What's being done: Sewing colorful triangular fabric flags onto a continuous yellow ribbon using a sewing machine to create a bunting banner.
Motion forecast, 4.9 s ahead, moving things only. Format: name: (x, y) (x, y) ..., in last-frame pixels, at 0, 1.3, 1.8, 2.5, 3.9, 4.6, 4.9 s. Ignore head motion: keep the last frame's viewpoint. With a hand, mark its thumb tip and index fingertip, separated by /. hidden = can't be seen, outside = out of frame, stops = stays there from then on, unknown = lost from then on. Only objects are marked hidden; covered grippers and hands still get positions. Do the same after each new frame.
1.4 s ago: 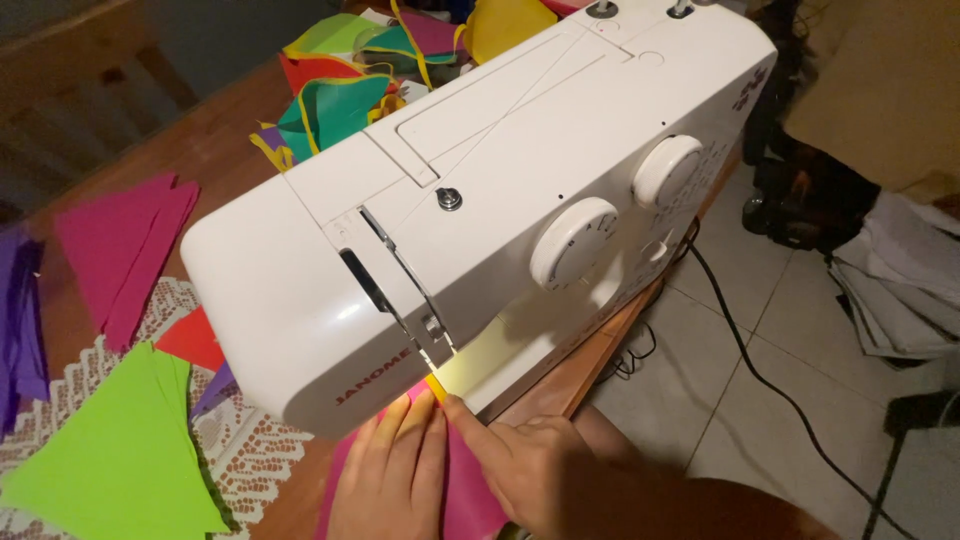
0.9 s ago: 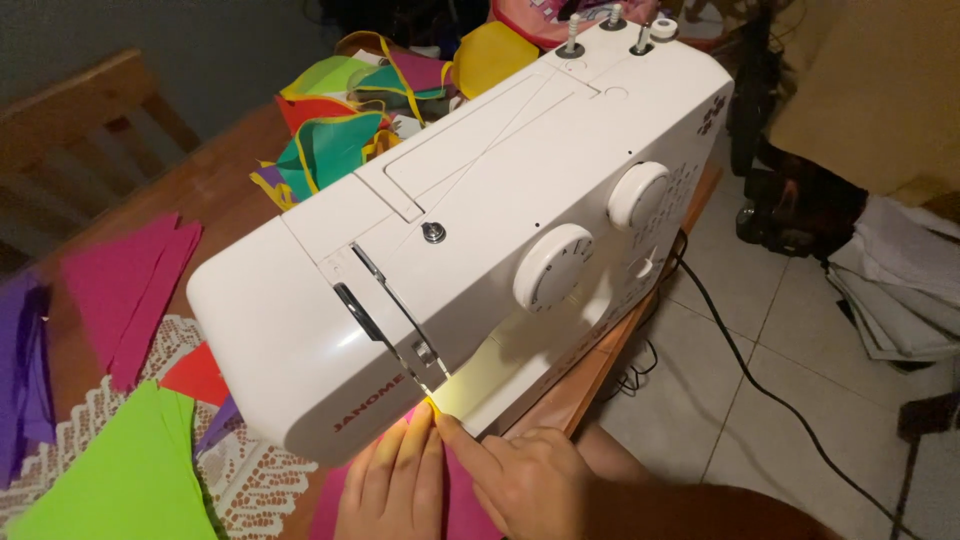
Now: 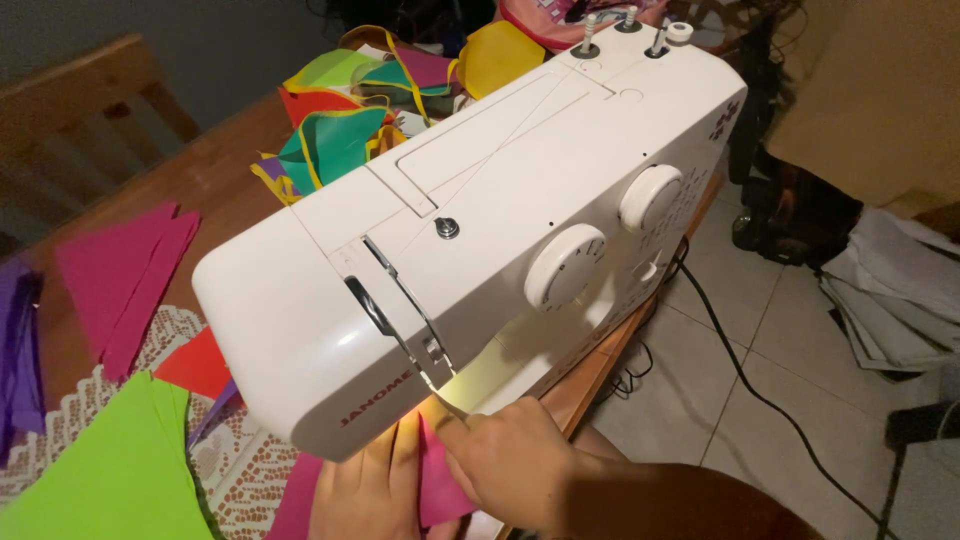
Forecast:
magenta triangular fabric flag: (432, 477) (345, 490) (353, 473) (303, 476) (301, 483) (279, 471) (273, 459)
yellow ribbon: (427, 405) (438, 409) (430, 406) (429, 406) (432, 409) (425, 404) (448, 432)
right hand: (452, 452)/(451, 429) (482, 450)/(444, 409) (475, 460)/(439, 411) (458, 459)/(459, 440) (481, 459)/(439, 414) (449, 464)/(440, 419) (473, 447)/(445, 402)

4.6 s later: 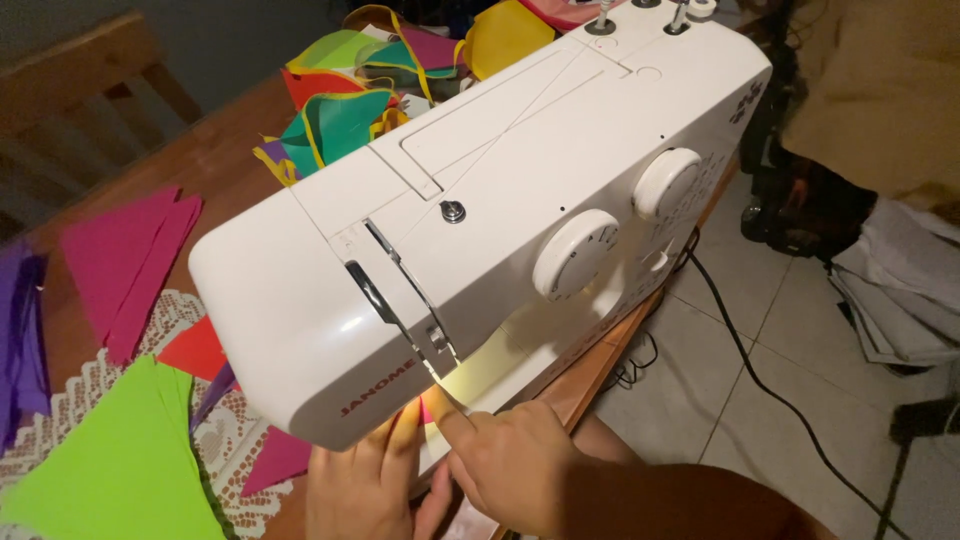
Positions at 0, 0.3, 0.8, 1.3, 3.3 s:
magenta triangular fabric flag: (285, 457) (278, 446) (278, 448) (276, 447) (264, 437)
yellow ribbon: (430, 393) (454, 422) (434, 397) (438, 392) hidden
left hand: (444, 457)/(413, 399) (447, 466)/(427, 407) (450, 467)/(432, 403) (451, 458)/(429, 392) unknown
right hand: (454, 453)/(446, 408) (479, 436)/(452, 391) (476, 455)/(448, 409) (474, 451)/(445, 399) (575, 363)/(575, 344)

